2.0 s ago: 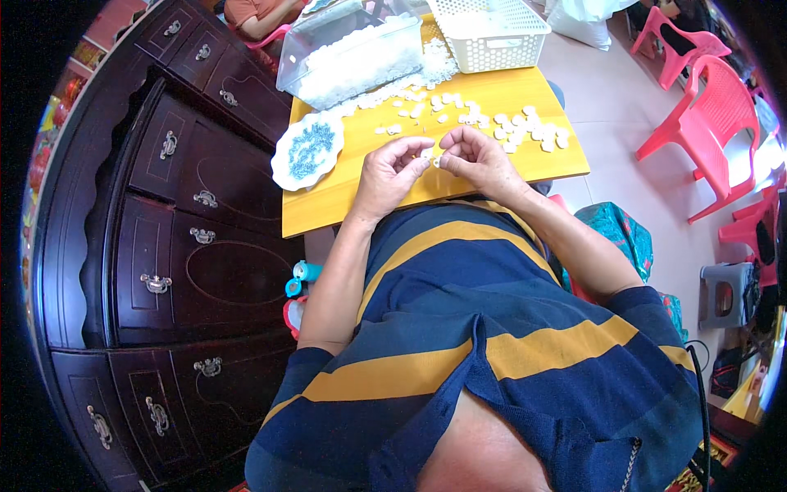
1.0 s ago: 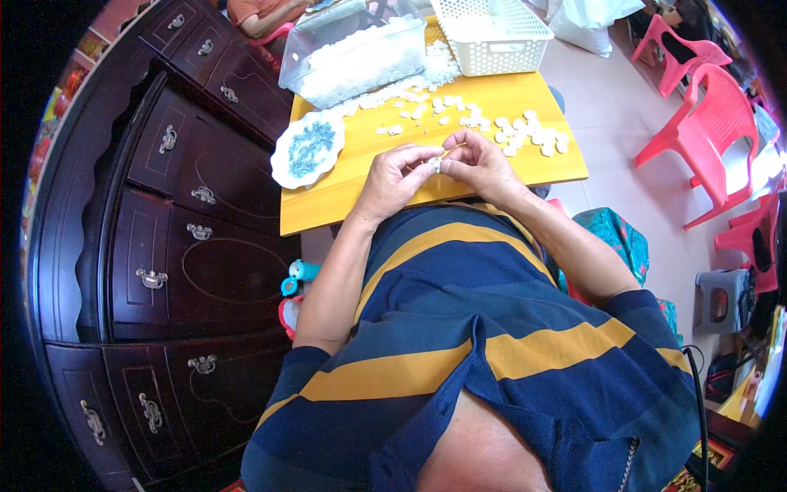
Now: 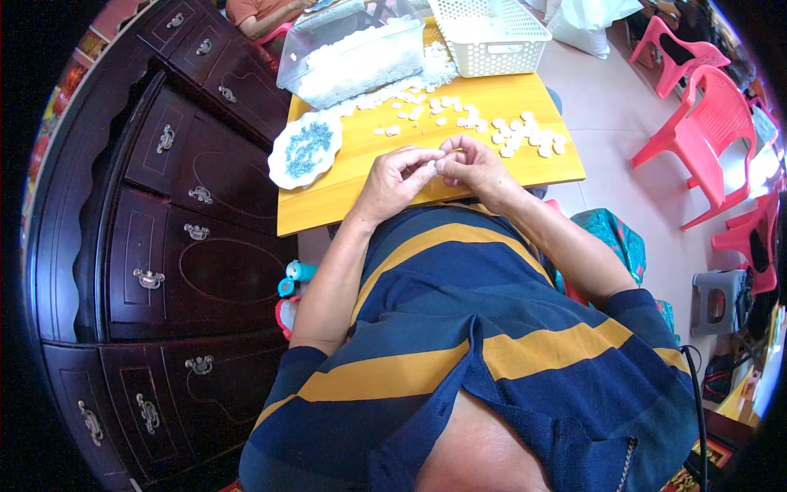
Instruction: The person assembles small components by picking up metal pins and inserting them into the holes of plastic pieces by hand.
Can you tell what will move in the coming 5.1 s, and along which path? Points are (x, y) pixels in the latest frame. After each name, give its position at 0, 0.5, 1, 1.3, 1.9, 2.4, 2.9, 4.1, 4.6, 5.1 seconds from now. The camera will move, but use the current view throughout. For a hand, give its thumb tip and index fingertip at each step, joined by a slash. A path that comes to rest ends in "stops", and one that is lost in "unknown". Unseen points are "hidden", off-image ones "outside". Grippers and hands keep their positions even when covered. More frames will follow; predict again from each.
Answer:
white plastic two-hole shell: (432, 163) (431, 163) (432, 163) (431, 162) (468, 149) (493, 142) (499, 139) (499, 139) (499, 139) hidden
left hand: (436, 169)/(441, 157) (440, 173)/(439, 154) (440, 169)/(439, 153) (439, 166)/(438, 153) (418, 163)/(418, 149) (405, 155)/(404, 148) (464, 150)/(468, 130) (478, 159)/(487, 132) (474, 161)/(486, 140) (472, 147)/(470, 142)
right hand: (438, 164)/(441, 153) (440, 157)/(443, 150) (439, 157)/(443, 152) (439, 158)/(442, 153) (472, 144)/(474, 143) (499, 136)/(498, 134) (508, 121)/(508, 117) (533, 117)/(535, 113) (527, 121)/(529, 118) (497, 132)/(495, 127)

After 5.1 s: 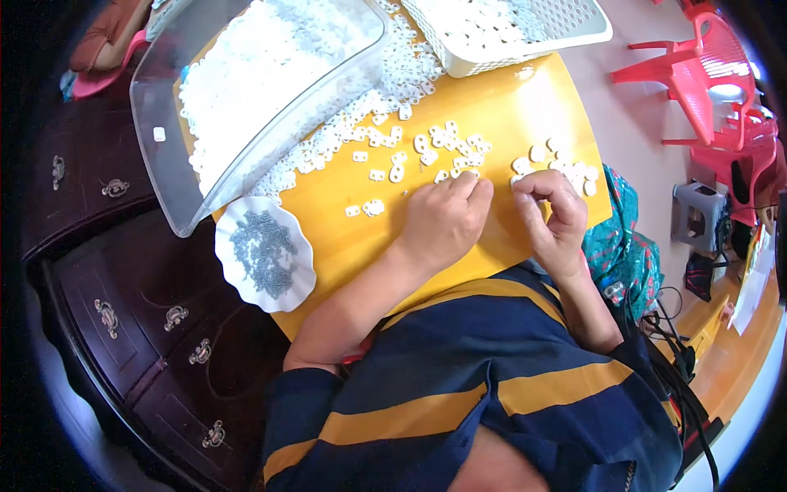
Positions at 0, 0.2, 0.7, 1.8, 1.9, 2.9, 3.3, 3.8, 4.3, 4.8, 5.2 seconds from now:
small white plastic insert: hidden (475, 197) (464, 215) (463, 214) (463, 214) (466, 215) (468, 211) (471, 206) (474, 201) (474, 204) (473, 209)
left hand: (485, 196)/(482, 191) (470, 202)/(471, 197) (452, 223)/(454, 208) (405, 163)/(403, 160) (399, 162)/(396, 159) (441, 190)/(437, 189) (467, 222)/(460, 219) (469, 218)/(475, 211) (461, 201)/(462, 200) (459, 202)/(460, 203) (461, 206)/(463, 206)
right hand: (525, 190)/(524, 188) (497, 210)/(489, 203) (474, 210)/(462, 213) (470, 215)/(469, 212) (470, 214)/(469, 212) (474, 211)/(468, 213) (480, 209)/(470, 216) (483, 201)/(470, 211) (479, 201)/(463, 201) (480, 211)/(477, 199) (475, 216)/(475, 206)

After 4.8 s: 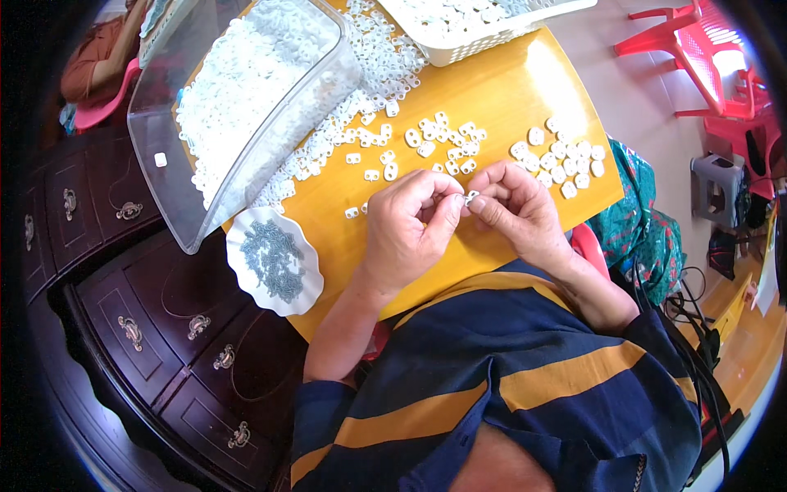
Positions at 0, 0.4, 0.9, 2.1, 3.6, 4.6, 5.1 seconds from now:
white plastic two-hole shell: (413, 138) (413, 138) (413, 138) (450, 178) (471, 188) (480, 191) (520, 166)
left hand: (454, 196)/(455, 197) (457, 199)/(459, 200) (411, 156)/(416, 135) (452, 189)/(458, 162) (472, 210)/(477, 168) (482, 200)/(481, 173) (459, 178)/(457, 149)
right hand: (478, 203)/(474, 190) (474, 208)/(473, 198) (482, 195)/(480, 183) (480, 193)/(476, 182) (477, 192)/(469, 197) (491, 186)/(475, 198) (533, 162)/(529, 172)

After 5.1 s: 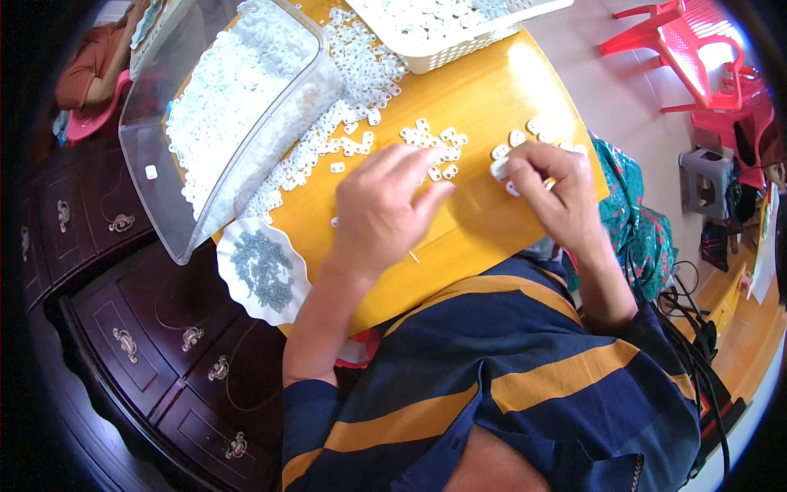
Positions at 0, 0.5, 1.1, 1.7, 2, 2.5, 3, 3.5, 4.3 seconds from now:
white plastic two-hole shell: hidden hidden hidden (406, 138) (416, 142) (419, 188) (427, 214) (430, 216) (445, 213)
left hand: (441, 183)/(438, 155) (376, 163)/(376, 151) (394, 208)/(395, 205) (399, 211)/(397, 211) (398, 204)/(400, 204) (402, 189)/(405, 180) (414, 212)/(413, 210) (417, 215)/(418, 214) (403, 206)/(405, 202)
right hand: (514, 163)/(510, 174) (537, 142)/(544, 145) (450, 149)/(455, 143) (412, 144)/(425, 134) (418, 147)/(433, 137) (425, 195)/(429, 180) (429, 222)/(435, 208) (434, 224)/(440, 211) (446, 215)/(440, 205)

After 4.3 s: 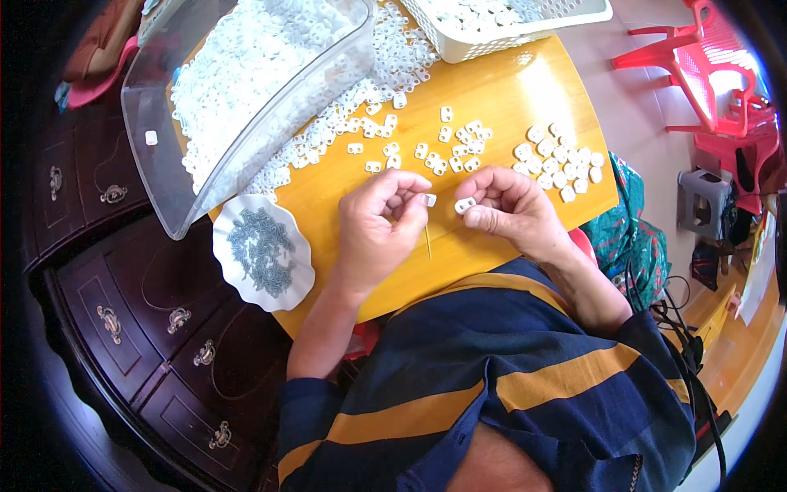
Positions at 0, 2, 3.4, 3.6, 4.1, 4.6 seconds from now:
white plastic two-hole shell: (465, 205) (465, 217) (465, 217) (465, 217) (474, 215) (452, 194)
small white plastic insert: (430, 199) (474, 190) (466, 194) (493, 173) (507, 164) (492, 177)
small metal pin: hidden hidden (461, 199) (485, 176) (499, 163) (483, 178)
left hand: (420, 195)/(423, 191) (451, 192)/(453, 178) (456, 198)/(462, 180) (454, 203)/(454, 170) (463, 220)/(467, 208) (449, 198)/(451, 182)
right hand: (466, 208)/(460, 197) (478, 192)/(479, 188) (469, 198)/(466, 189) (500, 175)/(495, 164) (515, 166)/(509, 155) (500, 178)/(494, 168)

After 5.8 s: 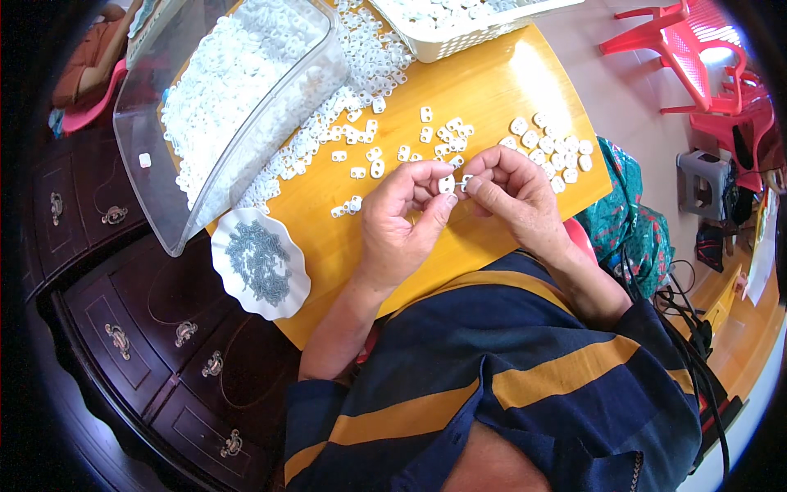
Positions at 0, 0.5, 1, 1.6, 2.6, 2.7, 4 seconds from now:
left hand: (449, 197)/(447, 171) (454, 195)/(459, 172) (453, 203)/(458, 178) (456, 205)/(461, 182) (460, 201)/(455, 172) (460, 201)/(455, 173) (403, 195)/(399, 180)
right hand: (475, 184)/(468, 174) (467, 190)/(462, 184) (464, 188)/(461, 194) (464, 191)/(460, 196) (470, 178)/(459, 192) (469, 178)/(460, 192) (487, 201)/(497, 201)

